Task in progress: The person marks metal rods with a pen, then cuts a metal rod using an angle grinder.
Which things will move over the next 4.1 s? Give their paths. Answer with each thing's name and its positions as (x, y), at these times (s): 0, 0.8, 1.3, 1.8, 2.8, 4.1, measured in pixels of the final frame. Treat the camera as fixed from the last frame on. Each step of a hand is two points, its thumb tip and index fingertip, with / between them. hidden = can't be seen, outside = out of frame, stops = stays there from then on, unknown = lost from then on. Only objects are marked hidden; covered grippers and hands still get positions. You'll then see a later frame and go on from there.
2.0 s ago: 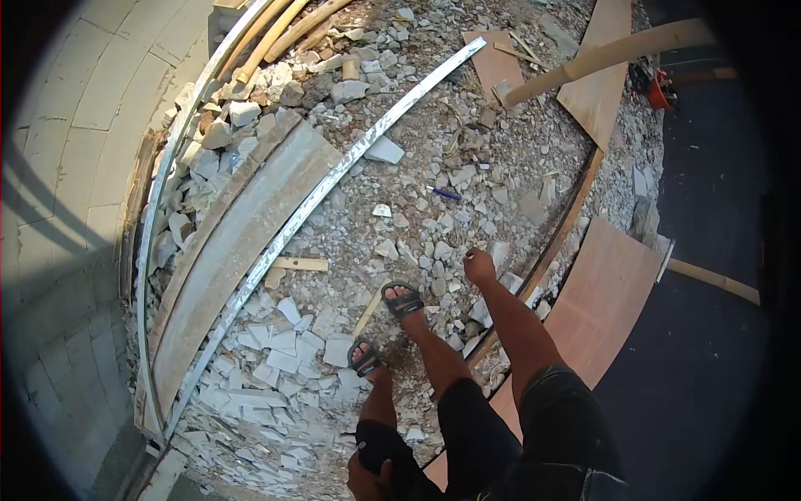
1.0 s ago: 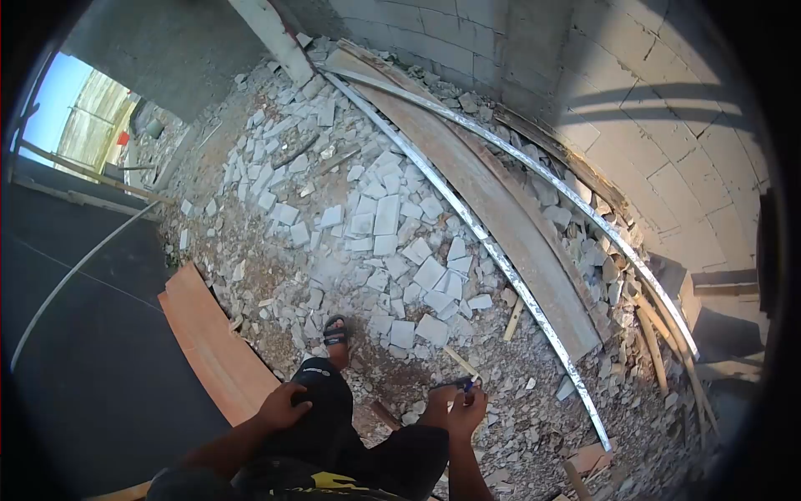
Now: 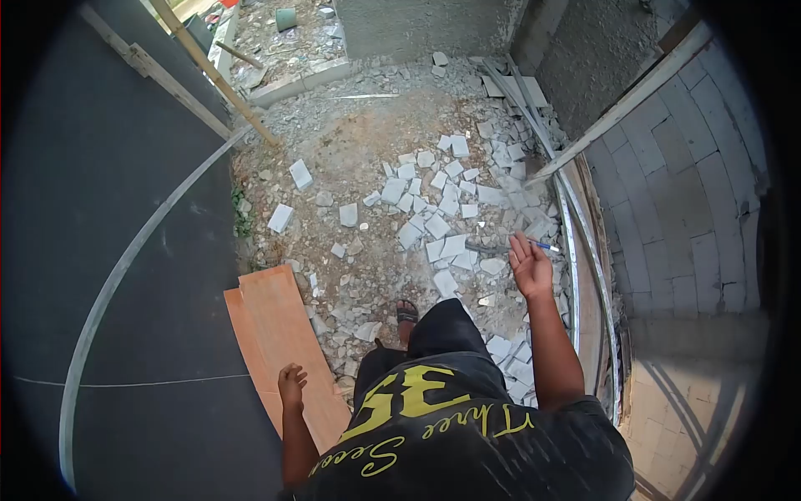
blue pen with white cap: (541, 244) outside outside outside (142, 22) (117, 67)
left hand: (297, 370)/(298, 368) (255, 44)/(252, 47) (262, 85)/(265, 90) outside (166, 38)/(164, 40) (95, 100)/(95, 103)
right hand: (537, 248)/(530, 240) outside/(315, 1) outside outside (143, 27)/(144, 28) (117, 71)/(120, 66)

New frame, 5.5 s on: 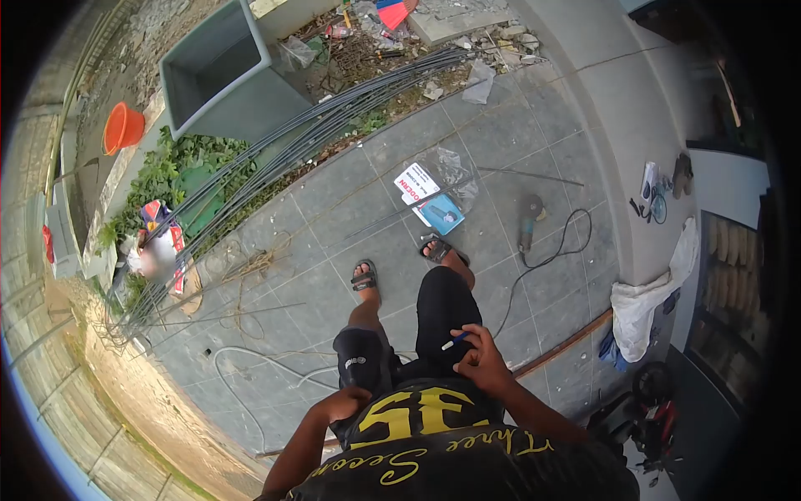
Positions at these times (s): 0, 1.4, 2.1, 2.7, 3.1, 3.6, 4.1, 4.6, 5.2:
blue pen with white cap: (456, 339) (482, 197) (484, 200) (484, 200) (481, 200) (476, 195) (324, 219) (327, 230) (328, 231)
shorter steel rod: (407, 209) (412, 207) (418, 207) (417, 207) (414, 208) (407, 208) (403, 207) (386, 207) (391, 204)
long steel rod: (328, 258) (370, 233) (364, 241) (361, 243) (359, 243) (321, 253) (310, 263) (311, 257) (314, 256)
left hand: (369, 405)/(377, 407) (387, 219)/(387, 222) (381, 222)/(381, 225) (383, 221)/(383, 224) (383, 221)/(383, 224) (380, 222)/(379, 223) (378, 220)/(379, 219) (385, 208)/(382, 205) (388, 205)/(386, 200)
right hand: (458, 368)/(463, 331) (476, 199)/(489, 197) (478, 202)/(490, 201) (478, 203)/(490, 200) (476, 203)/(487, 200) (468, 193)/(474, 187) (325, 223)/(326, 221) (326, 232)/(329, 232) (327, 234)/(330, 233)

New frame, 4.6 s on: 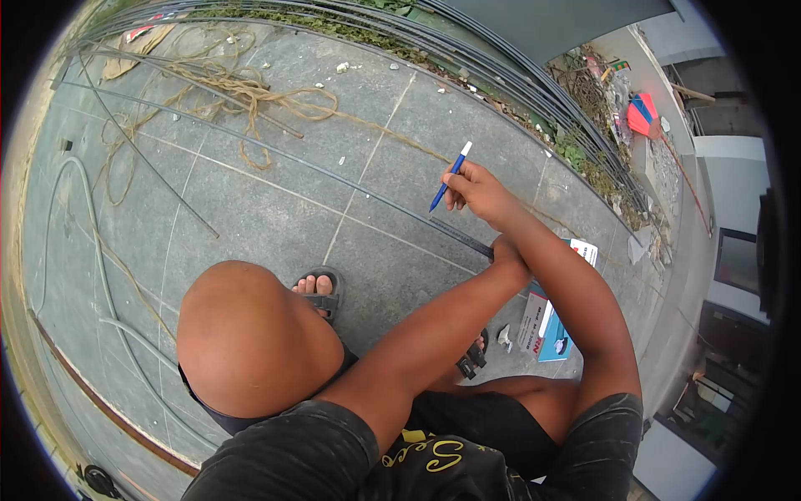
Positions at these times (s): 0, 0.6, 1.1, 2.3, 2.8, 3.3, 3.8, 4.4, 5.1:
blue pen with white cap: (451, 177) (446, 181) (446, 182) (444, 184) (444, 184) (446, 182) (450, 178) (666, 142) (463, 199)
shorter steel rod: (482, 247) (483, 249) (482, 248) (481, 249) (481, 249) (480, 249) (480, 249) (518, 205) (336, 155)
left hand: (540, 257)/(532, 247) (541, 258)/(536, 246) (540, 255)/(535, 240) (540, 250)/(534, 229) (538, 247)/(533, 228) (541, 252)/(535, 229) (540, 249)/(534, 232) (494, 184)/(492, 184) (257, 138)/(274, 132)
right hand: (446, 177)/(443, 183) (439, 182)/(441, 188) (437, 184)/(439, 187) (435, 189)/(436, 191) (435, 188)/(437, 191) (436, 187)/(438, 189) (439, 184)/(441, 185) (668, 136)/(659, 132) (468, 212)/(464, 201)

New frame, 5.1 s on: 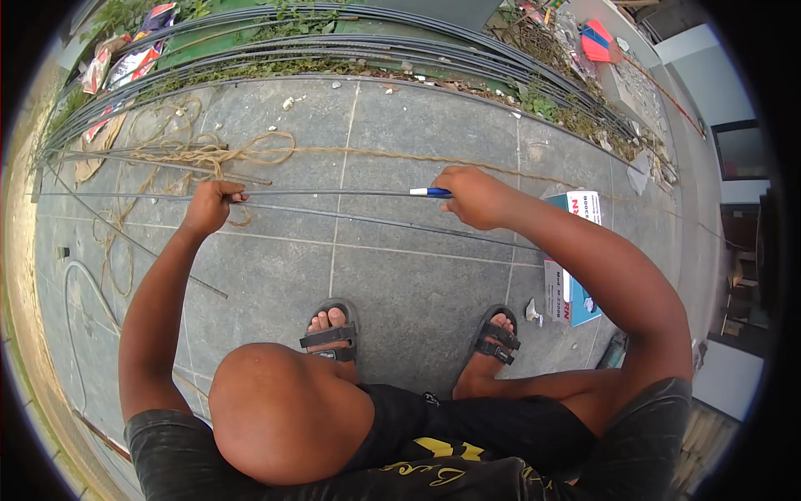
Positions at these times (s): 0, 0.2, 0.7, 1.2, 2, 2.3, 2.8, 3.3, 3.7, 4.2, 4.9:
blue pen with white cap: (437, 192) (421, 190) (374, 196) (364, 198) (362, 200) (361, 202) (361, 207) (358, 210) (355, 214) (359, 217) (364, 217)
shorter steel rod: (300, 192) (300, 198) (273, 203) (267, 203) (267, 205) (267, 207) (265, 209) (265, 209) (262, 211) (254, 213) (236, 210)
long steel rod: (319, 213) (319, 213) (319, 213) (293, 212) (293, 214) (287, 216) (271, 217) (272, 220) (263, 222) (252, 224) (211, 234)
left hand: (227, 199)/(241, 188) (219, 197)/(232, 189) (202, 196)/(209, 193) (194, 199)/(201, 196) (193, 201)/(204, 201) (197, 205)/(203, 200) (200, 211)/(202, 201) (200, 211)/(203, 203) (201, 211)/(203, 203) (200, 202)/(193, 219) (196, 200)/(206, 196)
right hand: (446, 203)/(440, 194) (423, 211)/(423, 201) (378, 221)/(377, 209) (367, 221)/(365, 210) (364, 222)/(365, 212) (365, 224)/(367, 214) (365, 225)/(367, 217) (365, 226)/(369, 219) (365, 227)/(369, 222) (363, 228)/(363, 223) (361, 230)/(356, 220)

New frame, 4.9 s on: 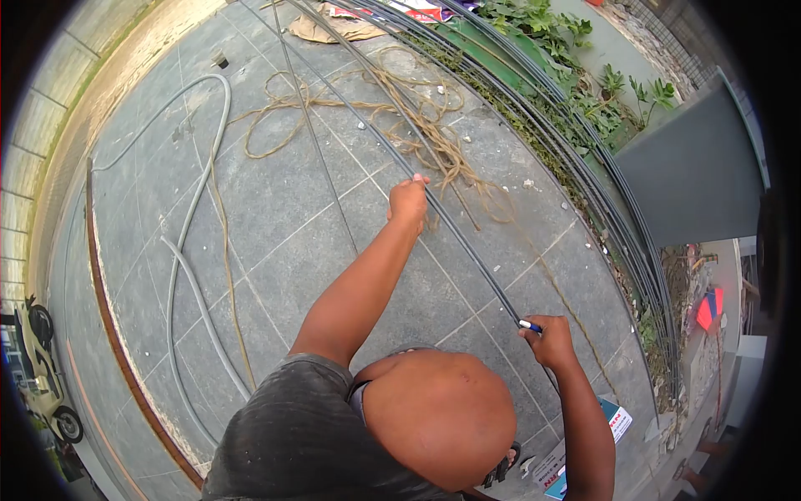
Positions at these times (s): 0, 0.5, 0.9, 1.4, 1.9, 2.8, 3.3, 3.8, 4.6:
blue pen with white cap: (532, 327) (533, 330) (533, 332) (525, 157) (383, 95) stops
long steel rod: (461, 243) (454, 234) (457, 236) (460, 241) (452, 234) stops
left hand: (418, 177)/(425, 182) (406, 167)/(414, 165) (404, 163)/(417, 167) stops
right hand: (522, 333)/(524, 323) (520, 334)/(525, 322) (521, 335)/(527, 322) (507, 140)/(507, 165) (368, 108)/(375, 103) stops

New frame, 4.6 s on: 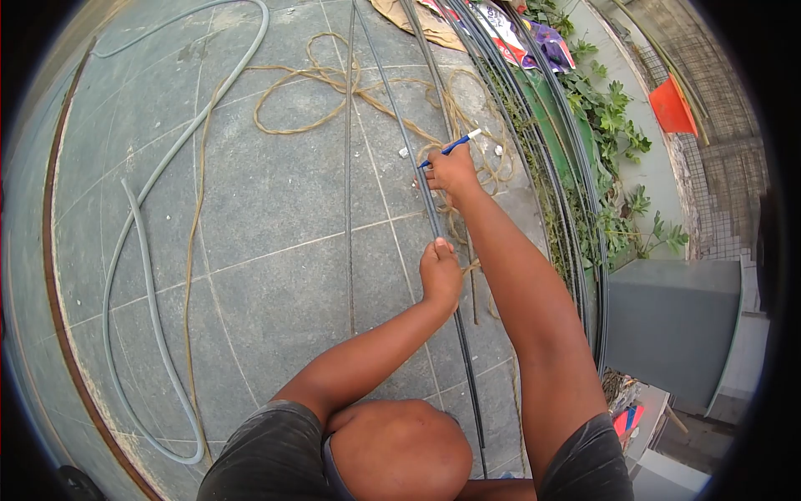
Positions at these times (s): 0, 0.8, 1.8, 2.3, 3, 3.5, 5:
blue pen with white cap: (449, 148) (450, 148) (450, 150) (514, 203) outside outside outside
shorter steel rod: (457, 316) (457, 315) (457, 317) (460, 311) (486, 383) hidden hidden
long steel rod: (459, 331) (459, 330) (460, 332) (463, 327) (481, 403) (474, 395) outside
left hand: (440, 238)/(451, 251) (440, 238)/(451, 251) (440, 238)/(451, 251) (451, 240)/(456, 251) (489, 377)/(490, 365) (491, 374)/(476, 357) outside
right hand: (430, 157)/(444, 149) (429, 156)/(443, 150) (430, 156)/(445, 151) (494, 202)/(506, 202) outside outside outside

